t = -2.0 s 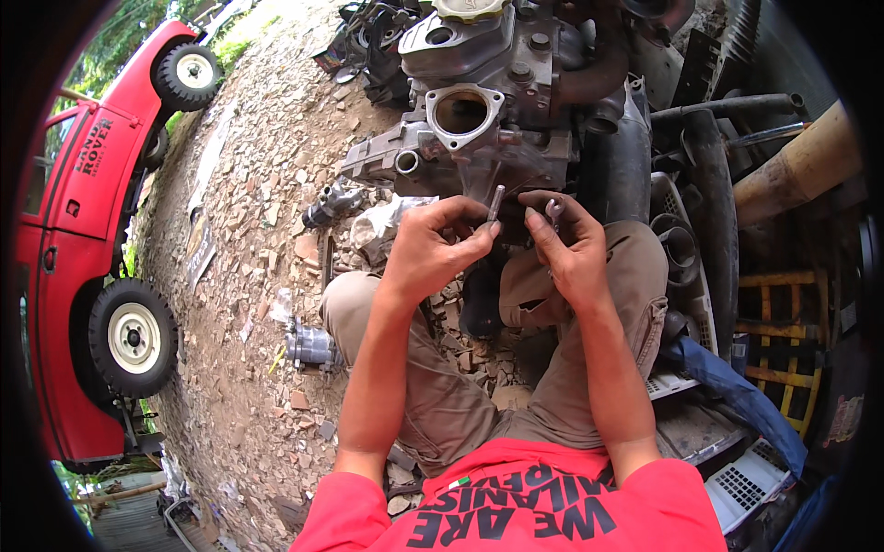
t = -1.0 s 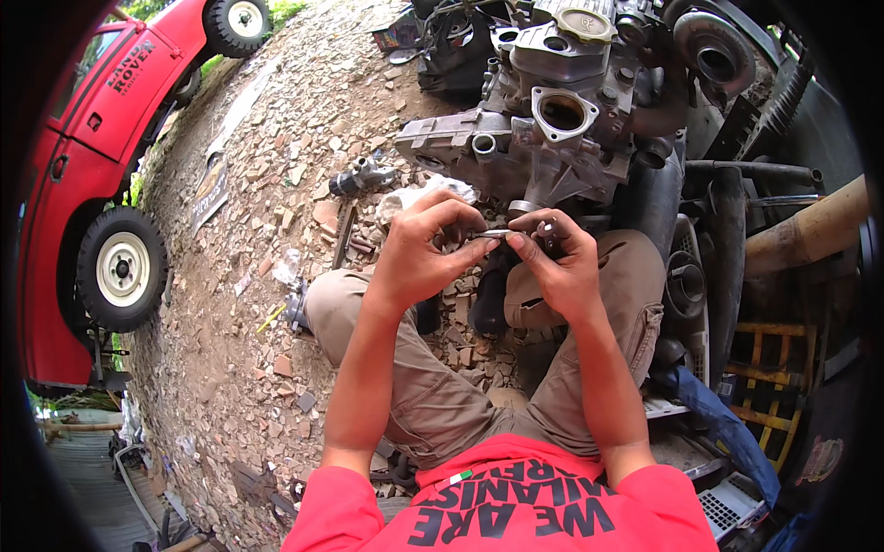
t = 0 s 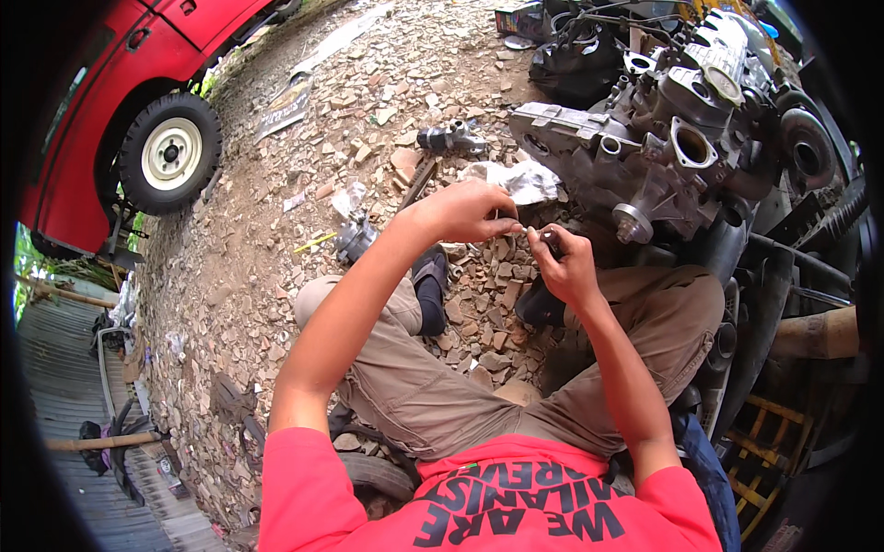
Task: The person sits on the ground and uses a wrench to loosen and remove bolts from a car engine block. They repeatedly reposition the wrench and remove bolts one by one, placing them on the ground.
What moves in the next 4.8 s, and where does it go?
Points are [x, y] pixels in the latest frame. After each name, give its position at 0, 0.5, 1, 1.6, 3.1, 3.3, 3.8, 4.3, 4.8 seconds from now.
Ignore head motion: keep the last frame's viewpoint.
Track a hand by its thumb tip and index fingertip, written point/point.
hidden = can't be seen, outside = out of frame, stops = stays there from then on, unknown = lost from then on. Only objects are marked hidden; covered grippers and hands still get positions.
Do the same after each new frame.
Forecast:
metal wrench: [548, 240] [506, 277] [536, 243] [604, 272] [686, 259] [690, 262] [691, 251] [698, 268] [690, 265]
left hand: [515, 231]/[509, 219] [444, 271]/[440, 260] [503, 262]/[502, 246] [591, 280]/[594, 272] [670, 241]/[668, 240] [677, 247]/[672, 242] [669, 235]/[663, 236] [676, 242]/[672, 248] [675, 243]/[670, 249]
right hand: [533, 234]/[541, 248] [501, 273]/[514, 278] [530, 236]/[524, 246] [634, 245]/[627, 259] [712, 276]/[708, 279] [715, 272]/[712, 274] [721, 263]/[716, 258] [721, 282]/[715, 278] [714, 277]/[708, 277]

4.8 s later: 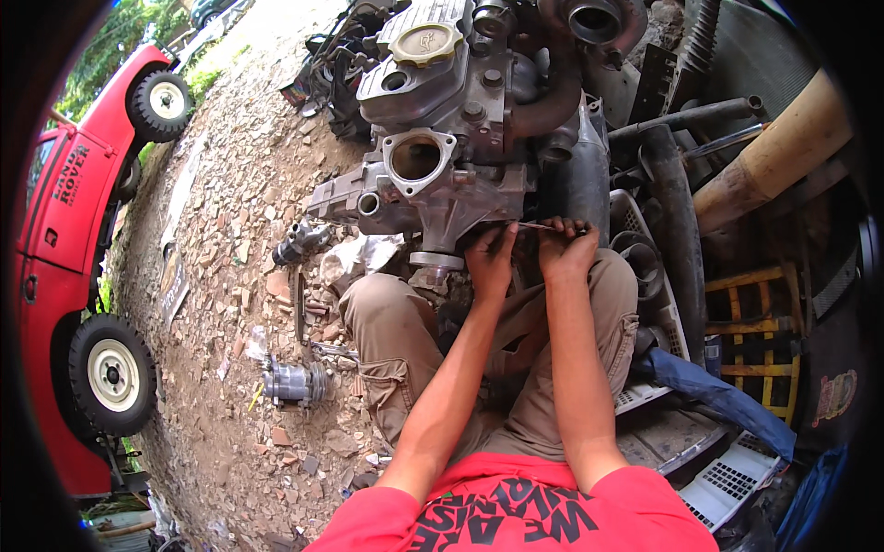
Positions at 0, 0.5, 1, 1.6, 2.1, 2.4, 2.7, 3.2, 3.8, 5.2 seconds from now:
metal wrench: [551, 228] [557, 226] [556, 224] [549, 225] [545, 228] [541, 230] [540, 229] [548, 228] [543, 224] [567, 217]
right hand: [585, 220]/[577, 225] [600, 216]/[586, 222] [592, 209]/[582, 223] [596, 198]/[589, 229] [595, 211]/[582, 238] [584, 216]/[572, 232] [584, 222]/[572, 228] [589, 221]/[573, 223] [574, 212]/[560, 214] [586, 202]/[571, 204]

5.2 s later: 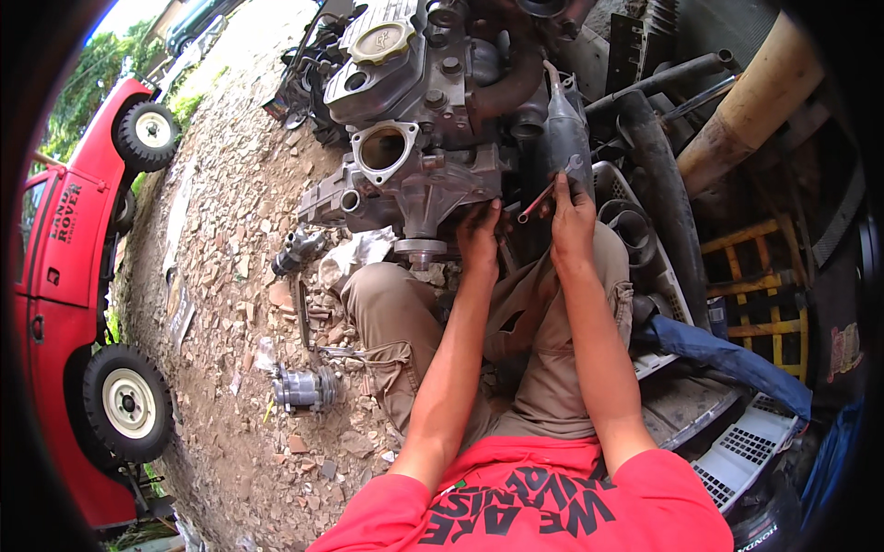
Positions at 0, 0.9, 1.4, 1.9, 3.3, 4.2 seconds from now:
metal wrench: [547, 192] [523, 206] [514, 201] [520, 203] [520, 206] [505, 191]
right hand: [564, 174]/[549, 179] [545, 196]/[526, 200] [505, 202]/[506, 197] [544, 195]/[529, 195] [543, 199]/[531, 199] [505, 201]/[509, 192]

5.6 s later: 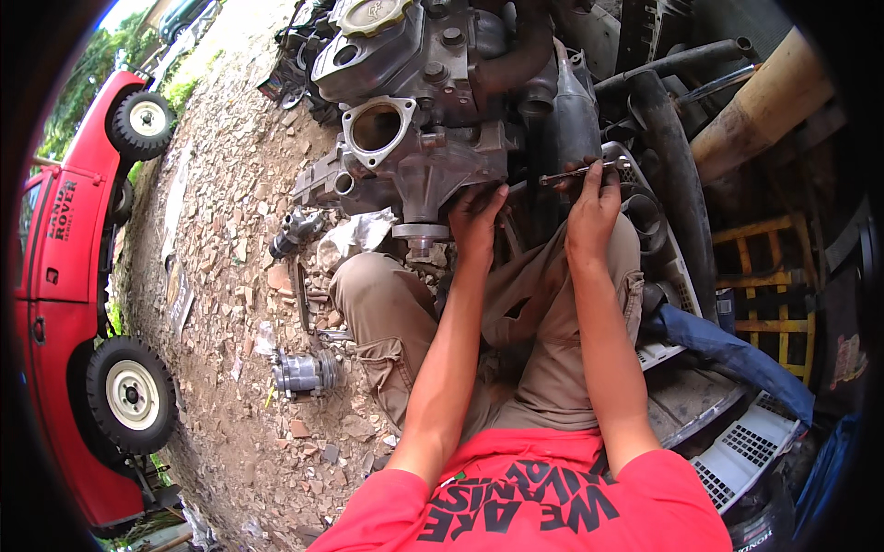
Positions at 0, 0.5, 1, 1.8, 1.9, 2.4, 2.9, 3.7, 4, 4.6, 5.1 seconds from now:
metal wrench: [581, 171] [561, 175] [563, 175] [562, 176] [560, 176] [560, 176] [560, 176] [559, 176] [561, 177] [555, 176] [528, 191]
right hand: [594, 163]/[579, 157] [582, 164]/[567, 163] [581, 165]/[567, 161] [582, 166]/[566, 162] [583, 166]/[566, 163] [580, 166]/[565, 162] [580, 165]/[565, 162] [582, 166]/[567, 164] [581, 166]/[566, 163] [575, 167]/[561, 166] [544, 186]/[534, 183]

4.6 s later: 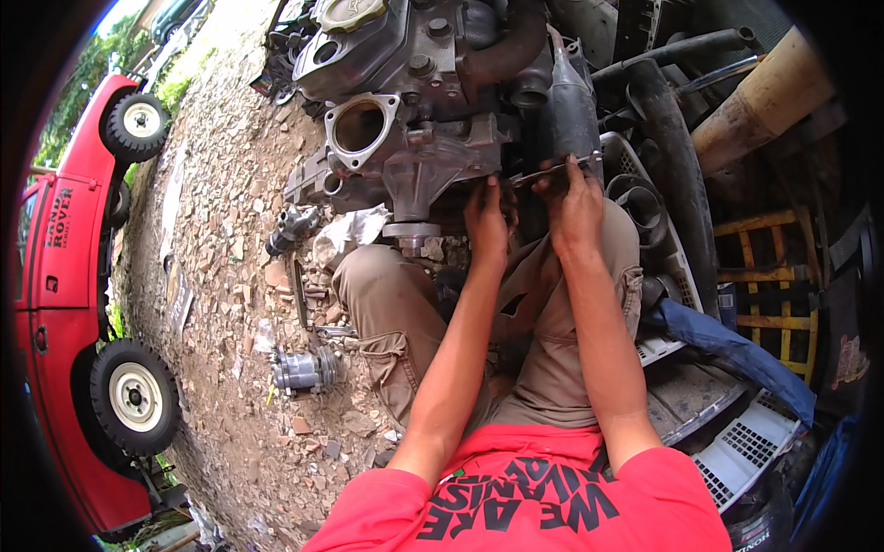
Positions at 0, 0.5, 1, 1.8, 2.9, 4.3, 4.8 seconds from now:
metal wrench: [554, 168] [526, 183] [536, 175] [531, 182] [540, 174] [542, 177] [531, 184]
right hand: [575, 159]/[560, 158] [543, 178]/[532, 175] [540, 172]/[526, 171] [550, 175]/[539, 172] [543, 168]/[531, 168] [559, 160]/[541, 170] [553, 175]/[538, 174]

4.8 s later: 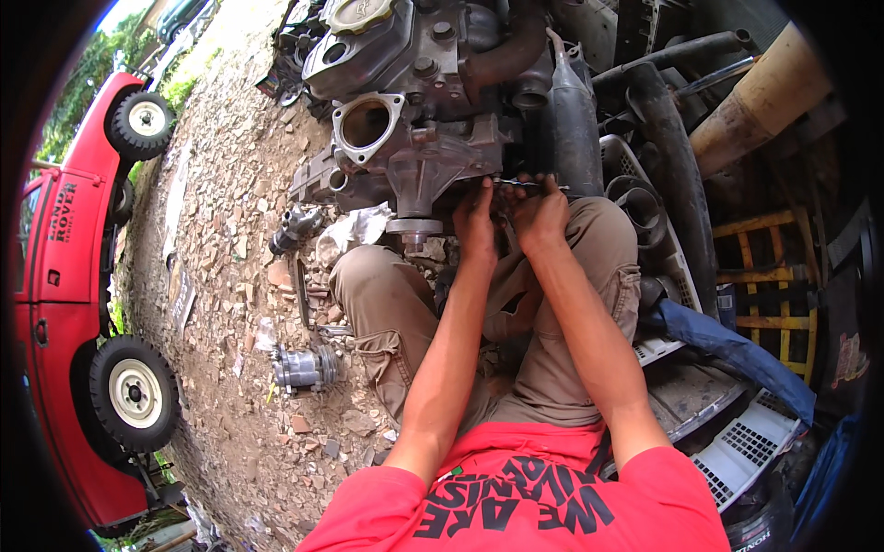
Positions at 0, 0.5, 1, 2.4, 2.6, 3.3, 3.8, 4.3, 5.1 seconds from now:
metal wrench: [530, 185] [531, 176] [549, 183] [543, 185] stops
right hand: [552, 176]/[537, 174] [542, 159]/[527, 170] [569, 159]/[550, 170] [562, 162]/[546, 169] stops

